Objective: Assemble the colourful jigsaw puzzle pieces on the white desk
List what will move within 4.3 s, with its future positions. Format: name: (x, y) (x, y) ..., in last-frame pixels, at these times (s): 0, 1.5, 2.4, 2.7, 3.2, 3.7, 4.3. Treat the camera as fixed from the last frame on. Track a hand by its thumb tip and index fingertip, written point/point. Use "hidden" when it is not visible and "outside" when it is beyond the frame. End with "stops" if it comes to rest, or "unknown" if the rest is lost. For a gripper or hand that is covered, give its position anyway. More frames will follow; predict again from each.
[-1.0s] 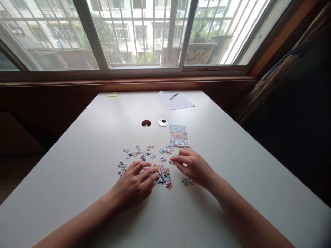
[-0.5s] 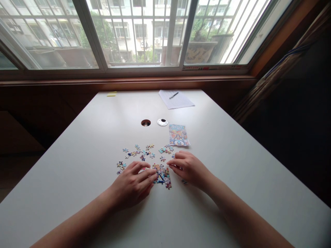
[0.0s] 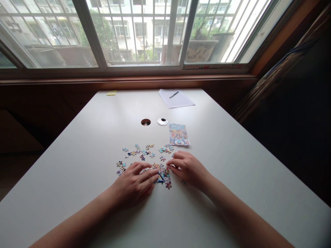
right hand: (169, 165)/(169, 168) (166, 168)/(164, 169) (164, 174)/(164, 168) (165, 174)/(164, 169) (164, 174)/(163, 168) (165, 173)/(165, 168) (166, 170)/(163, 168)

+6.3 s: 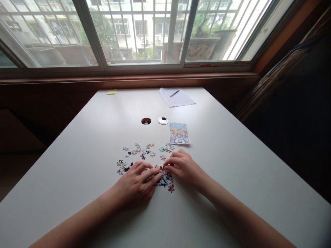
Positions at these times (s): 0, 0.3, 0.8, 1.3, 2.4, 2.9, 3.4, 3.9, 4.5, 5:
left hand: (154, 185)/(164, 175) (154, 186)/(164, 175) (154, 185)/(164, 175) (154, 185)/(164, 175) (154, 185)/(163, 176) (154, 186)/(163, 176) (154, 186)/(163, 176) (153, 185)/(161, 176) (151, 181)/(157, 177) (152, 181)/(160, 173)

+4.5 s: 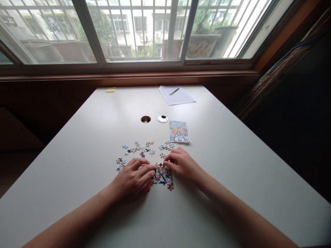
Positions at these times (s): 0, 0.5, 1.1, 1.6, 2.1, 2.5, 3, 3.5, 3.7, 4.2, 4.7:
left hand: (150, 179)/(156, 175) (151, 179)/(159, 171) (156, 182)/(159, 171) (157, 182)/(159, 171) (157, 182)/(159, 171) (155, 182)/(161, 172) (156, 182)/(162, 168) stops

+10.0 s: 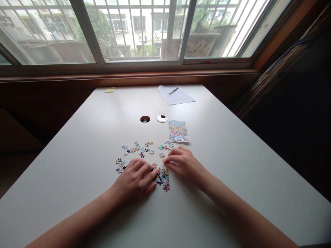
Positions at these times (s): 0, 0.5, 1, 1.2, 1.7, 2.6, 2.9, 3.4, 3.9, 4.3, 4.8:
left hand: (155, 181)/(160, 171) (155, 182)/(159, 171) (146, 170)/(149, 170) (147, 171)/(150, 170) (146, 168)/(149, 169) (145, 168)/(150, 167) (145, 168)/(150, 168) (145, 168)/(150, 168) (145, 168)/(150, 168) (146, 171)/(152, 169) (147, 174)/(156, 170)
right hand: (166, 163)/(164, 165) (167, 162)/(166, 165) (167, 163)/(166, 165) (167, 163)/(166, 165) (169, 161)/(165, 162) (169, 164)/(167, 165) (169, 164)/(166, 165) (169, 165)/(167, 165) (172, 165)/(170, 163) (170, 164)/(169, 165) (169, 163)/(170, 165)

